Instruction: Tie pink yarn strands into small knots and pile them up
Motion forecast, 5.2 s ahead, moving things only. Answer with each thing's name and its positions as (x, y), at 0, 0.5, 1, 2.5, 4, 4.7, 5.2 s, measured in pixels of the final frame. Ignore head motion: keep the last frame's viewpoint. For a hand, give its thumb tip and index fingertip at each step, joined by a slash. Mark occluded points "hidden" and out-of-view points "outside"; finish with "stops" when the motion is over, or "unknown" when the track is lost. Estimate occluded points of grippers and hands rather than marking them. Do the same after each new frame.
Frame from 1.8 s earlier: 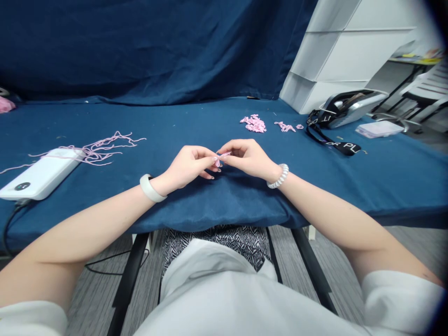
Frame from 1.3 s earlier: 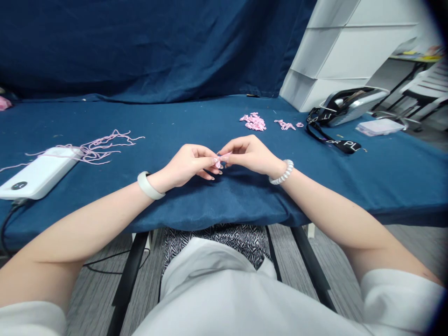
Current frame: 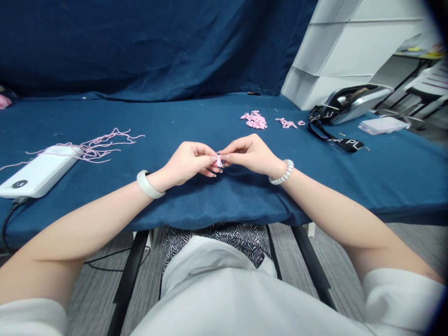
pink yarn strand: hidden hidden hidden hidden (159, 146) (224, 133) (225, 118)
left hand: (221, 161)/(219, 162) (219, 157)/(218, 160) (221, 157)/(218, 161) (200, 138)/(199, 134) (206, 137)/(200, 127) (213, 149)/(212, 154) (192, 117)/(192, 134)
right hand: (220, 162)/(218, 159) (219, 160)/(217, 158) (220, 160)/(218, 159) (257, 116)/(260, 111) (212, 131)/(208, 129) (248, 90)/(252, 121) (272, 87)/(273, 109)

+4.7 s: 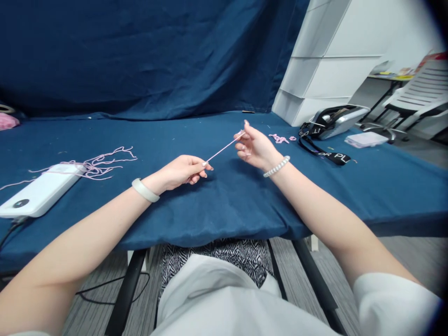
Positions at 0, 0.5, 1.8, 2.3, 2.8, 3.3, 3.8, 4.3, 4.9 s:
pink yarn strand: (223, 150) (222, 138) (231, 158) (228, 159) (223, 173) (221, 174) (220, 175) (224, 171) (224, 172)
left hand: (212, 165)/(211, 170) (193, 138)/(193, 152) (209, 140)/(206, 161) (208, 150)/(212, 151) (219, 156)/(216, 149) (210, 156)/(216, 157) (215, 157)/(213, 162) (209, 154)/(210, 149) (206, 154)/(206, 154)
right hand: (242, 115)/(247, 140) (263, 111)/(265, 129) (253, 132)/(259, 141) (253, 129)/(249, 131) (229, 144)/(229, 138) (223, 147)/(225, 151) (214, 156)/(221, 161) (218, 153)/(224, 157) (215, 156)/(222, 160)

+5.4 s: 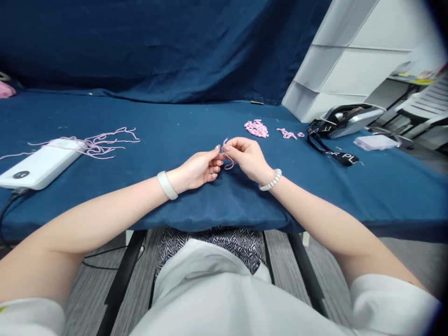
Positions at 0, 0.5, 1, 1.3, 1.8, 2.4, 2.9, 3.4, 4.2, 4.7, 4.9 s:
left hand: (224, 147)/(225, 159) (224, 155)/(222, 156) (220, 145)/(218, 149) (217, 144)/(215, 145) (217, 141)/(220, 140) (220, 140)/(218, 141) (226, 146)/(224, 147) (231, 153)/(229, 154) (229, 148)/(225, 154) (230, 149)/(225, 158) (232, 152)/(225, 161)
right hand: (220, 146)/(225, 152) (217, 155)/(222, 158) (217, 154)/(222, 158) (217, 155)/(222, 160) (216, 158)/(221, 162) (221, 149)/(226, 154) (223, 147)/(226, 153) (223, 154)/(232, 161) (225, 145)/(226, 148) stops

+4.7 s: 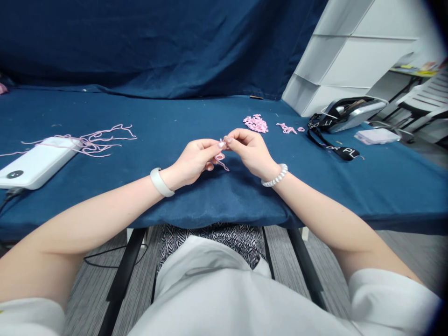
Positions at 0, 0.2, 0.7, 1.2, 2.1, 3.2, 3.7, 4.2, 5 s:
pink yarn strand: (221, 161) (219, 162) (220, 167) (221, 170) (226, 148) (238, 155) (232, 152) (232, 149) (224, 153)
left hand: (228, 145)/(223, 154) (230, 147)/(223, 156) (234, 152)/(227, 159) (238, 155)/(229, 164) (230, 148)/(229, 155) (232, 175)/(231, 176) (235, 176)/(235, 181) (235, 165)/(235, 164) (223, 141)/(218, 143)
right hand: (223, 139)/(226, 144) (223, 139)/(226, 145) (223, 144)/(224, 148) (227, 153)/(214, 152) (241, 121)/(239, 129) (239, 128)/(240, 136) (234, 131)/(237, 140) (235, 131)/(238, 140) (237, 128)/(233, 133)

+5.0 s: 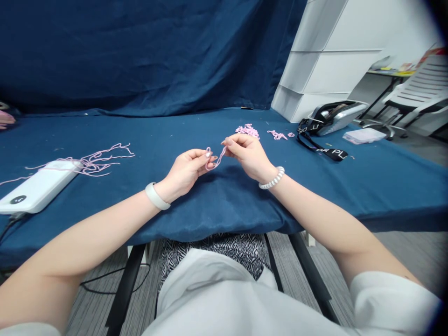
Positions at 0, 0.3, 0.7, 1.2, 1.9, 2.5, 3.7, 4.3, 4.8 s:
left hand: (214, 154)/(210, 155) (203, 143)/(200, 150) (209, 147)/(206, 145) (223, 191)/(235, 195) (220, 162)/(215, 168) (218, 153)/(214, 162) (217, 154)/(211, 165) (220, 157)/(212, 168) (223, 164)/(221, 170)
right hand: (224, 141)/(223, 146) (219, 145)/(219, 151) (224, 138)/(225, 147) (216, 144)/(221, 154) (213, 149)/(218, 157) (214, 150)/(216, 157) (219, 150)/(207, 147) (211, 158)/(212, 161) (214, 153)/(216, 158)

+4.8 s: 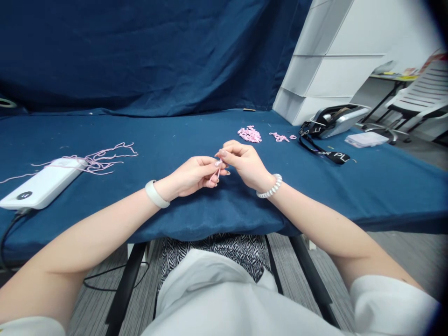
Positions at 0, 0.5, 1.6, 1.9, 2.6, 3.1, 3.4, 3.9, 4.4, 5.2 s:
pink yarn strand: (219, 169) (221, 164) (226, 156) (225, 165) (223, 159) (211, 152) (214, 155) (216, 156) (218, 166) (218, 166)
left hand: (226, 164)/(224, 170) (223, 167)/(224, 170) (219, 168)/(225, 169) (221, 177)/(223, 179) (218, 168)/(227, 170) (213, 156)/(213, 151) (216, 153)/(214, 149) (220, 155)/(218, 158) (226, 170)/(222, 169) (222, 164)/(213, 165)
right hand: (217, 154)/(219, 159) (220, 151)/(221, 154) (229, 138)/(229, 145) (220, 147)/(223, 153) (212, 159)/(218, 162) (214, 155)/(215, 158) (217, 150)/(218, 154) (218, 149)/(217, 153) (215, 162)/(217, 164) (221, 147)/(221, 166)

